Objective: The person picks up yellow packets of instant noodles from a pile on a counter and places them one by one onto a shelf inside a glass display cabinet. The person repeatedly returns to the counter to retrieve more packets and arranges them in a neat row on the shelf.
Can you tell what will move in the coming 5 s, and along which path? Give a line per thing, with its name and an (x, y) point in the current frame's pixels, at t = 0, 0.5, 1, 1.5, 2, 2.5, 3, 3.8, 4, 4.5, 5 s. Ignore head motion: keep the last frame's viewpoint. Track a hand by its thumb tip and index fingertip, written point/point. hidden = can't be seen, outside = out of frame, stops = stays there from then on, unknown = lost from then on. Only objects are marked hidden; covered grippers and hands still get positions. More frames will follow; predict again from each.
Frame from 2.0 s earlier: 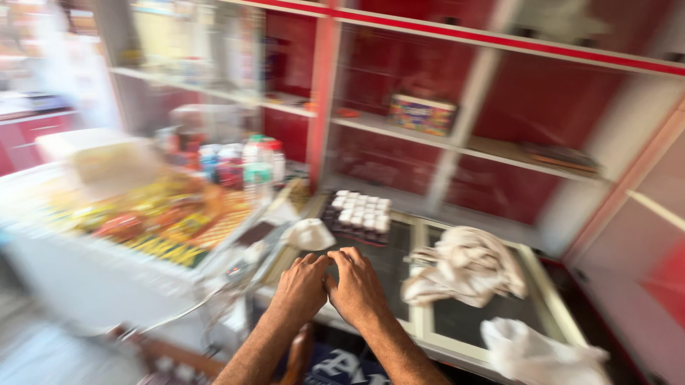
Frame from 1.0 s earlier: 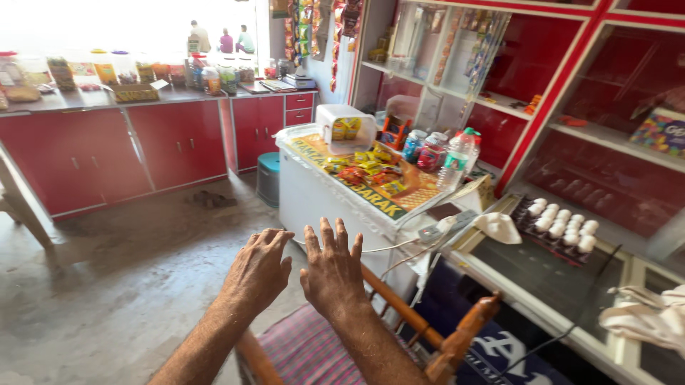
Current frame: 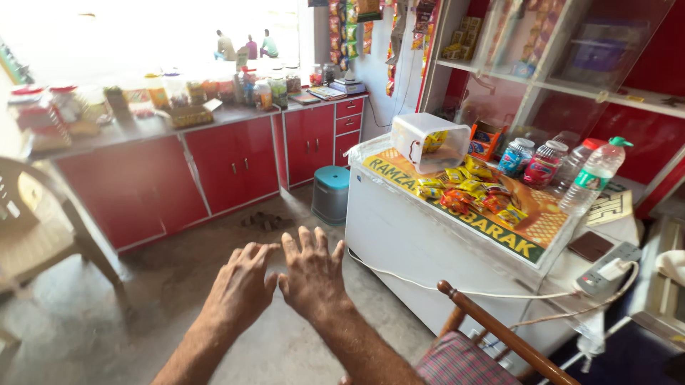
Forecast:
yellow noodle packet: hidden hidden hidden hidden hidden (454, 187) (454, 187) (454, 187) (454, 187) (454, 187) (457, 168)
left hand: (276, 275)/(275, 242) (285, 192)/(289, 165) (311, 156)/(318, 140) (357, 148)/(365, 137) (404, 141)/(412, 133) (429, 152)/(438, 147) (438, 170)/(446, 166) (451, 183)/(458, 169) (451, 186)/(460, 169) (451, 187)/(460, 170) (445, 170)/(452, 167)
right hand: (282, 281)/(289, 236) (295, 197)/(301, 163) (319, 160)/(328, 136) (359, 152)/(370, 133) (403, 146)/(416, 128) (430, 155)/(442, 142) (442, 174)/(451, 162) (457, 174)/(471, 168) stops

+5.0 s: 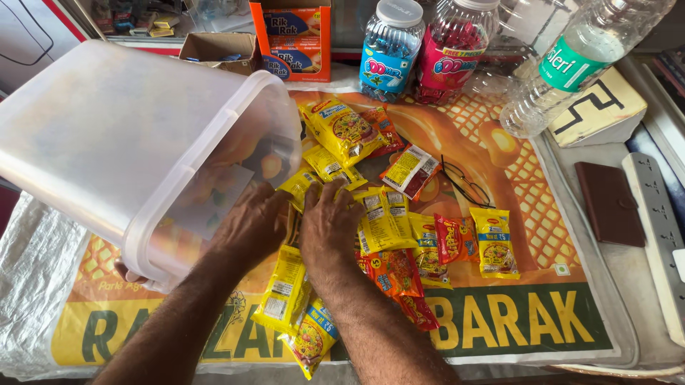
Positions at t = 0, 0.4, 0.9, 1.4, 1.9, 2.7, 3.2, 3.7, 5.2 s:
translucent plastic container: (148, 160) (144, 156) (146, 159) (148, 163) (146, 151) (138, 168) (150, 170) (158, 171) (133, 176)
yellow noodle packet: hidden hidden hidden hidden hidden hidden hidden (228, 216) (301, 204)
yellow noodle packet: (299, 187) (314, 201) (314, 201) (314, 201) (314, 201) (314, 201) (314, 201) (314, 201) hidden
left hand: (281, 217)/(289, 195) (213, 156)/(203, 151) (245, 185)/(228, 163) (212, 175)/(211, 177) (203, 128)/(209, 131) (174, 143)/(179, 148) (217, 195)/(209, 188) (191, 193)/(206, 189) (265, 209)/(271, 199)
right hand: (314, 220)/(321, 176) (252, 206)/(248, 193) (227, 142)/(254, 134) (304, 171)/(313, 160) (260, 217)/(251, 183) (230, 200)/(226, 154) (261, 187)/(273, 165) (222, 247)/(251, 195) (293, 197)/(322, 175)

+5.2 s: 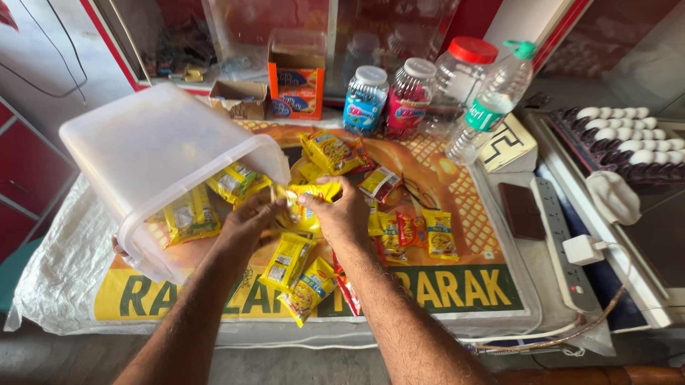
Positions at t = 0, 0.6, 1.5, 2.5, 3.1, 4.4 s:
yellow noodle packet: (305, 205) (321, 222) outside hidden hidden outside
left hand: (278, 207)/(281, 203) (319, 226)/(303, 221) outside unknown
right hand: (300, 198)/(321, 184) (341, 194)/(364, 184) outside unknown

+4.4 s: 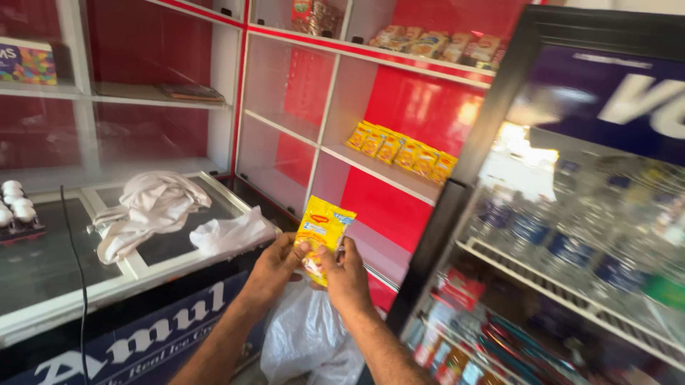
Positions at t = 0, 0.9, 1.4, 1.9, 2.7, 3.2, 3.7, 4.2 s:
yellow noodle packet: (322, 235) (320, 172) (340, 159) (379, 153) (404, 153) stops
left hand: (305, 243)/(309, 242) (305, 188)/(303, 183) (327, 167)/(327, 162) (366, 162)/(367, 155) (391, 163)/(390, 156) stops
right hand: (320, 246)/(326, 238) (317, 180)/(334, 170) (336, 168)/(350, 165) (376, 165)/(391, 160) (403, 162)/(412, 157) (401, 162)/(414, 155) (400, 163)/(414, 158) (402, 159)/(410, 160)

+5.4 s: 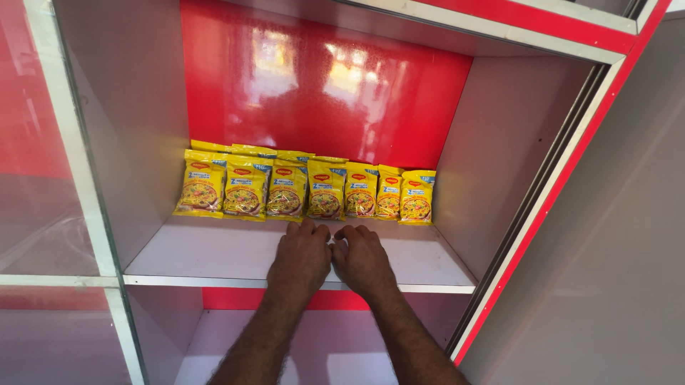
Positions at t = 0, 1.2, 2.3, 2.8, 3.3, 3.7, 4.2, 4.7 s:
yellow noodle packet: (416, 197) (416, 197) (405, 190) (396, 185) (292, 194) (215, 195) (203, 187) (202, 183)
left hand: (325, 248)/(322, 238) (384, 226)/(381, 203) (390, 222)/(396, 191) (398, 203)/(382, 169) (277, 203)/(267, 180) (206, 233)/(174, 192) (206, 217)/(184, 199) (213, 219)/(205, 207)
right hand: (335, 245)/(340, 235) (382, 223)/(411, 196) (402, 202)/(425, 198) (399, 202)/(409, 197) (286, 224)/(299, 202) (213, 220)/(230, 203) (206, 209)/(227, 198) (215, 211)/(216, 205)

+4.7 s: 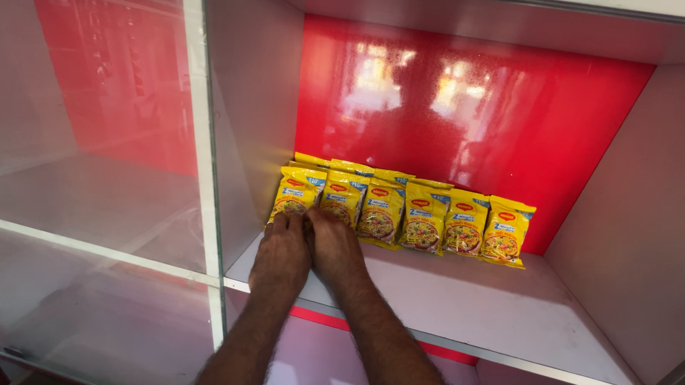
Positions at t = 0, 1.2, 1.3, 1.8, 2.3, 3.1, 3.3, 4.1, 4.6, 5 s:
yellow noodle packet: (466, 224) (466, 224) (466, 224) (471, 211) (472, 212) (483, 216) (449, 227) (342, 209) (340, 210) (346, 209)
yellow noodle packet: (505, 232) (505, 232) (505, 232) (511, 222) (521, 236) stops
left hand: (302, 236)/(296, 221) (459, 262)/(462, 253) (462, 260)/(466, 248) (472, 242)/(468, 231) (471, 250)/(468, 223) (477, 219)/(460, 200) (438, 215)/(430, 209) (336, 246)/(319, 214) (335, 244)/(312, 213) (361, 248)/(363, 226)
right hand: (306, 228)/(308, 221) (462, 258)/(467, 254) (472, 257)/(471, 249) (468, 233)/(487, 226) (466, 230)/(485, 223) (478, 222)/(483, 213) (452, 239)/(456, 229) (348, 227)/(360, 214) (346, 228)/(362, 218) (375, 242)/(385, 225)

